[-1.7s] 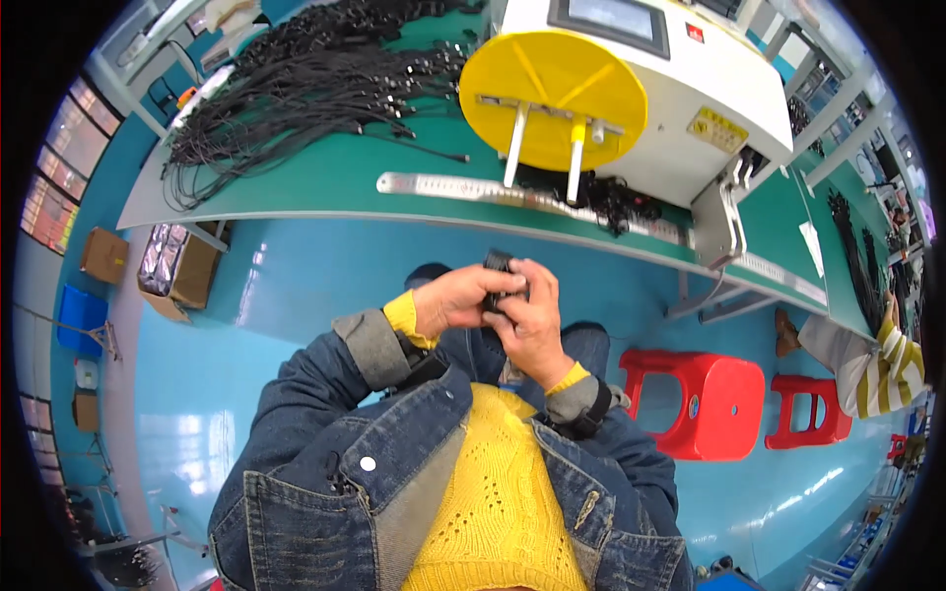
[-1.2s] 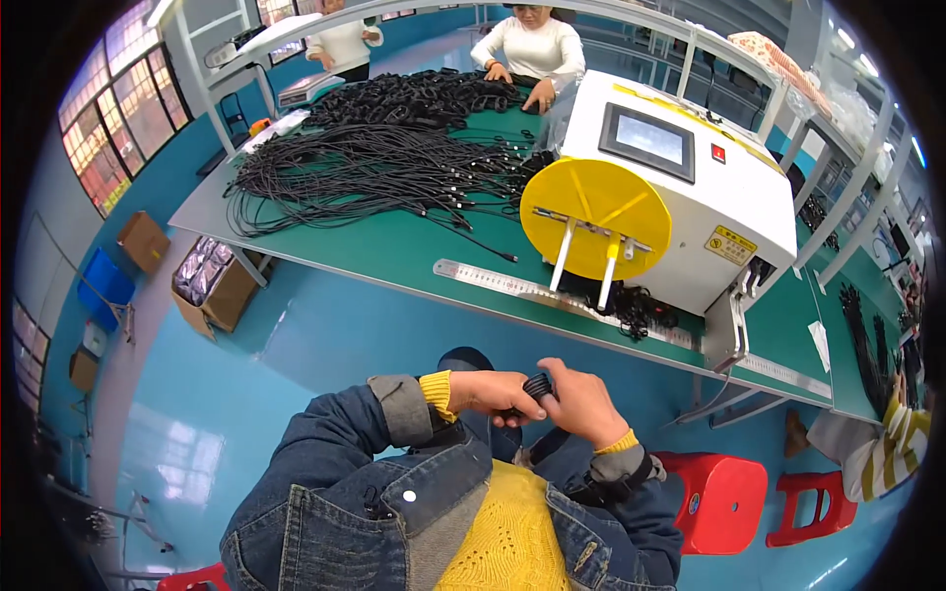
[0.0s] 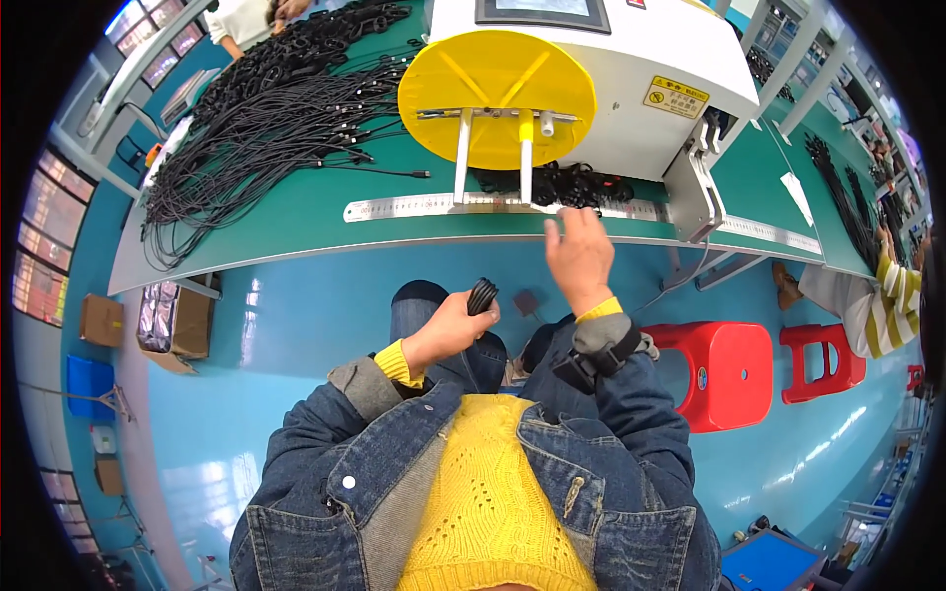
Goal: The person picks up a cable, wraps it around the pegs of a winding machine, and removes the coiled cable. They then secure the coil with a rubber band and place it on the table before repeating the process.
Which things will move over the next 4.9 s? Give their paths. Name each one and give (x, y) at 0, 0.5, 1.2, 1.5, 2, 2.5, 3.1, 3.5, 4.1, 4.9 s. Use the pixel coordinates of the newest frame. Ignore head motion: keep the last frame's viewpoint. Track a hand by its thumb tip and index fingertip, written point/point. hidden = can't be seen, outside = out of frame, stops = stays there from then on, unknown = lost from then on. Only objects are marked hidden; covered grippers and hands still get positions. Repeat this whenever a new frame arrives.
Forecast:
black cable: (482, 297) (482, 264) (474, 254) (468, 231) (455, 251) (494, 309) (483, 298) (437, 305) hidden hidden
black rubber band: hidden hidden hidden (524, 205) (489, 267) (486, 316) (455, 310) (437, 307) hidden hidden
left hand: (497, 320)/(491, 320) (509, 287)/(502, 291) (502, 268)/(496, 276) (495, 241)/(500, 239) (483, 265)/(482, 267) (498, 333)/(500, 332) (503, 329)/(502, 317) (437, 291)/(453, 313) (227, 111)/(253, 115) (291, 189)/(277, 184)
right hand: (541, 229)/(554, 224) (576, 204)/(579, 203) (576, 178)/(573, 179) (531, 209)/(523, 214) (507, 274)/(498, 275) (500, 308)/(486, 288) (468, 292)/(491, 288) (497, 281)/(503, 310) (537, 342)/(539, 354) (552, 336)/(552, 347)

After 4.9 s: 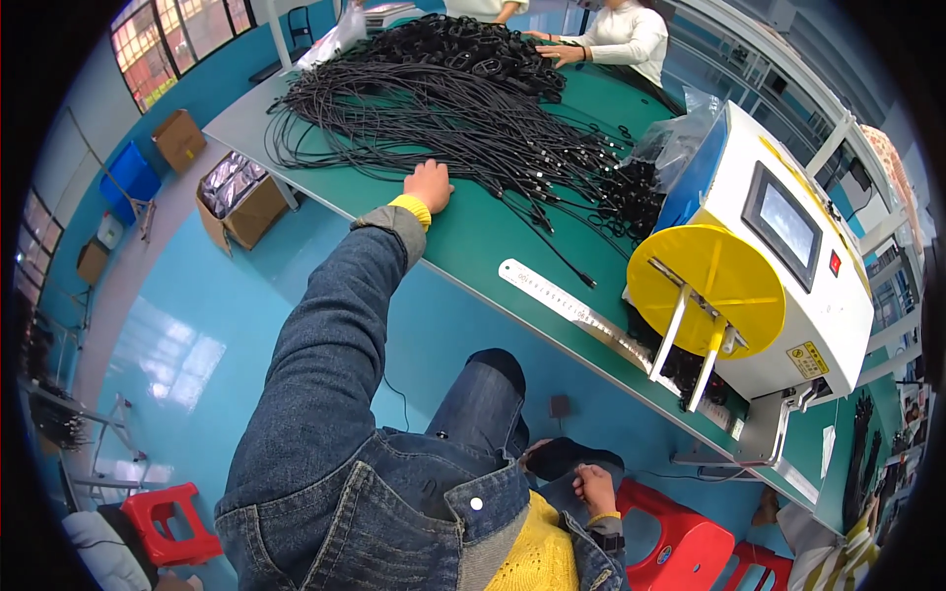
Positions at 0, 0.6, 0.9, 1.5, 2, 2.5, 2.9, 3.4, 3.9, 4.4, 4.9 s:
black cable: hidden (441, 162) (398, 178) (415, 416) (643, 395) (680, 311) (682, 292) (681, 310) (676, 340) (695, 336) (694, 346)
left hand: (450, 189)/(440, 175) (457, 116)/(452, 118) (398, 159)/(397, 170) (406, 357)/(401, 337) (624, 395)/(640, 386) (665, 301)/(667, 295) (667, 292)/(669, 287) (655, 311)/(660, 296) (639, 337)/(650, 313) (685, 369)/(693, 329) (673, 368)/(687, 305)
right hand: (582, 466)/(576, 473) (585, 466)/(579, 474) (585, 453)/(588, 445) (536, 430)/(547, 429) (678, 440)/(693, 429) (693, 358)/(703, 356) (695, 339)/(694, 361) (629, 438)/(628, 451) (614, 444)/(615, 451) (662, 381)/(693, 372) (663, 368)/(723, 337)

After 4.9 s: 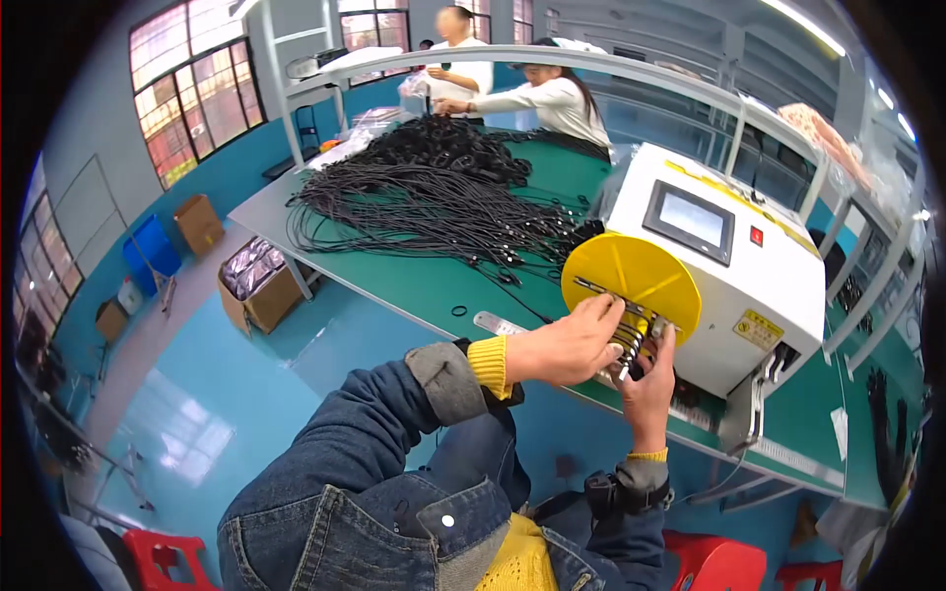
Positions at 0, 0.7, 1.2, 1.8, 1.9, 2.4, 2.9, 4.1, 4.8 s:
black cable: (633, 334) (634, 347) (601, 405) (532, 434) (532, 437) (525, 444) (507, 443) (467, 394) (521, 441)
black rubber band: (458, 310) (458, 310) (458, 310) (458, 310) (458, 310) (458, 310) (458, 310) (472, 396) (525, 449)
left hand: (613, 352)/(615, 300) (616, 358)/(614, 341) (590, 411)/(584, 398) (561, 420)/(566, 435) (556, 447)/(551, 453) (536, 459)/(517, 468) (524, 453)/(508, 472) (479, 401)/(479, 404) (524, 461)/(522, 462)
right hand: (611, 359)/(664, 325) (628, 344)/(646, 339) (591, 404)/(610, 398) (544, 429)/(552, 419) (544, 434)/(554, 425) (527, 439)/(531, 432) (515, 441)/(519, 435) (485, 398)/(482, 407) (534, 439)/(525, 419)

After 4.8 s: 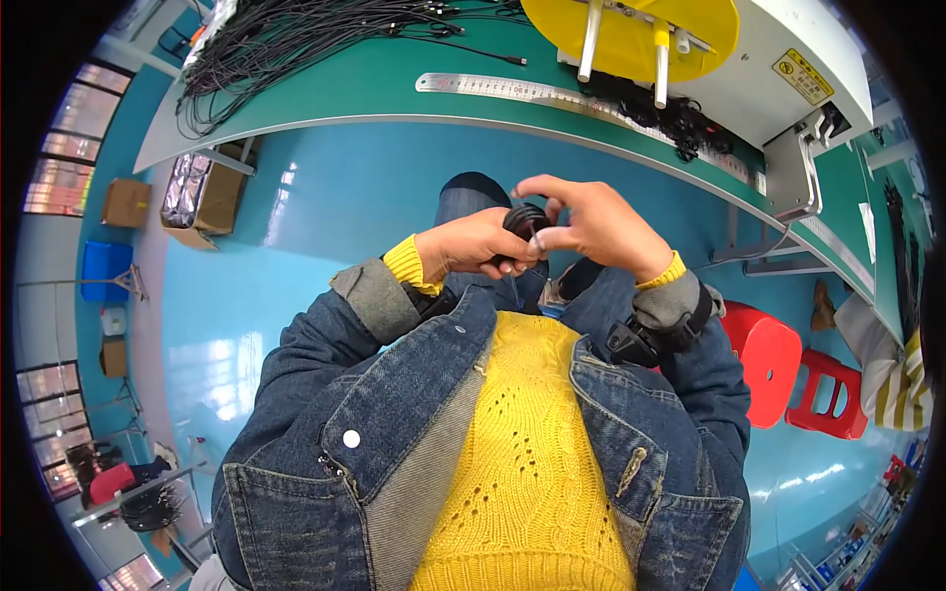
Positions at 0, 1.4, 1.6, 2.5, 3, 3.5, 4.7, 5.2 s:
black cable: hidden hidden hidden hidden (263, 87) (277, 189) (473, 174) (464, 45)
left hand: (536, 251)/(532, 252) (527, 239)/(538, 241) (543, 271)/(538, 266) (313, 41)/(308, 45) (313, 81)/(305, 83) (339, 163)/(344, 151) (505, 8)/(509, 9) (434, 60)/(456, 70)
right hand: (540, 219)/(521, 194) (517, 210)/(525, 206) (491, 221)/(517, 214) (546, 255)/(547, 267) (541, 263)/(542, 271) (501, 162)/(524, 85) (426, 101)/(412, 71) (486, 110)/(461, 68)

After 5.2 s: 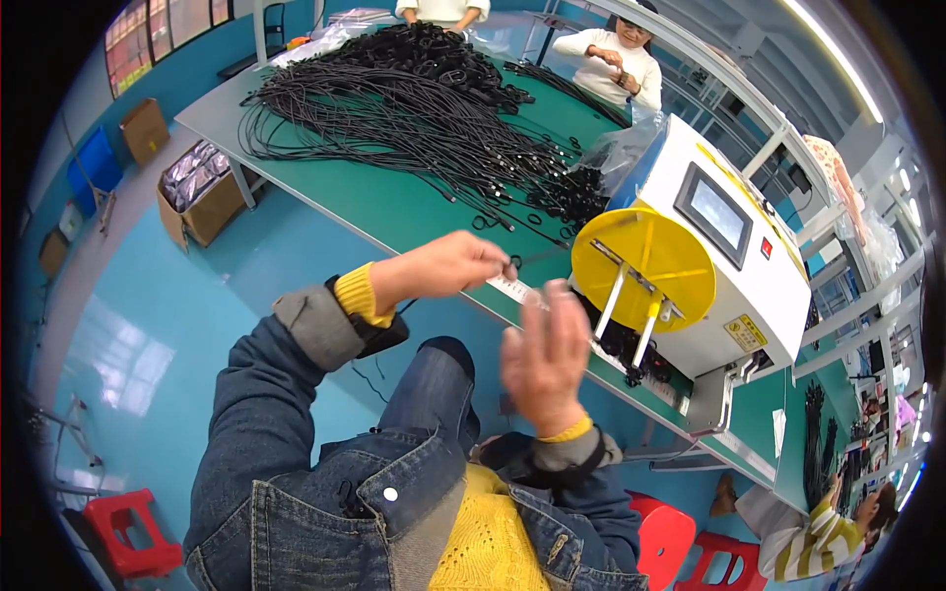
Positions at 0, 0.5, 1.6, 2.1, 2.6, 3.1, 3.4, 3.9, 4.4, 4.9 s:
black cable: (525, 262) (553, 381) (628, 285) (622, 276) (622, 292) (620, 305) (644, 319) (623, 324) (626, 325) (609, 335)
left hand: (500, 263)/(508, 276) (513, 378)/(520, 386) (616, 282)/(613, 279) (599, 269)/(597, 270) (586, 291)/(593, 278) (579, 315)/(595, 290) (624, 326)/(643, 302) (614, 321)/(627, 283) (616, 328)/(627, 293) (603, 345)/(605, 328)
right hand: (524, 329)/(528, 297) (601, 405)/(606, 383) (640, 315)/(645, 322) (587, 405)/(587, 416) (574, 434)/(572, 439) (568, 433)/(568, 437) (603, 391)/(610, 389) (607, 338)/(662, 313) (612, 334)/(658, 320) (593, 339)/(614, 343)

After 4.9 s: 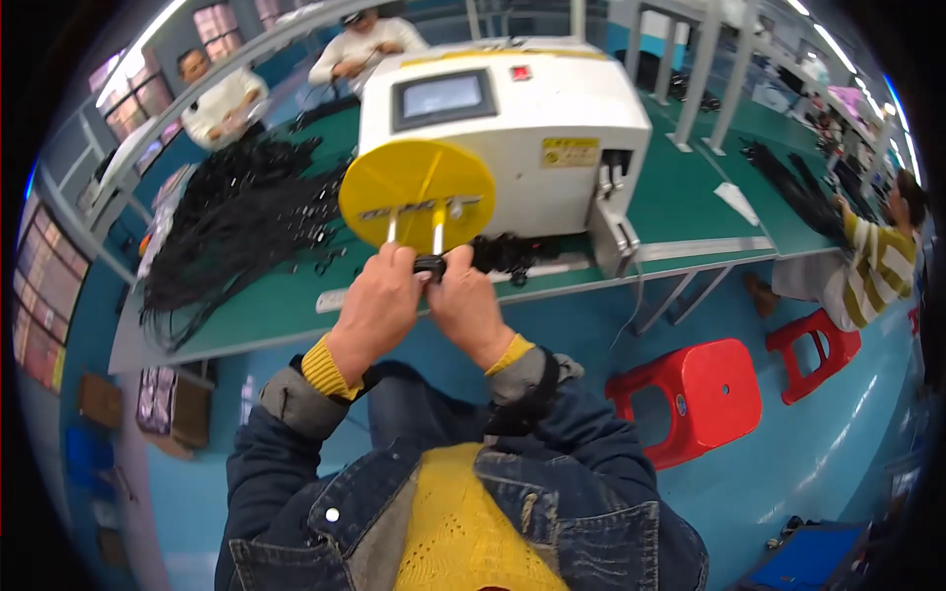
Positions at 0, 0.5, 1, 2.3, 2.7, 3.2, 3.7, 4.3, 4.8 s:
black cable: (429, 266) (445, 377) (450, 383) (438, 393) (366, 382) (349, 273) (410, 255) (414, 262) (383, 314)
black rubber band: (359, 272) (359, 272) (359, 272) (359, 272) (359, 272) (375, 269) hidden hidden (402, 319)
left hand: (423, 279)/(409, 267) (440, 337)/(453, 356) (468, 389)/(463, 394) (455, 410)/(451, 414) (388, 392)/(384, 394) (371, 276)/(369, 278) (408, 272)/(404, 258) (414, 276)/(415, 259) (404, 321)/(403, 316)
right hand: (426, 279)/(447, 267) (457, 362)/(462, 352) (458, 374)/(463, 363) (442, 388)/(444, 377) (383, 342)/(374, 328) (384, 273)/(386, 274) (448, 258)/(449, 263) (446, 294)/(449, 298) (410, 319)/(413, 323)

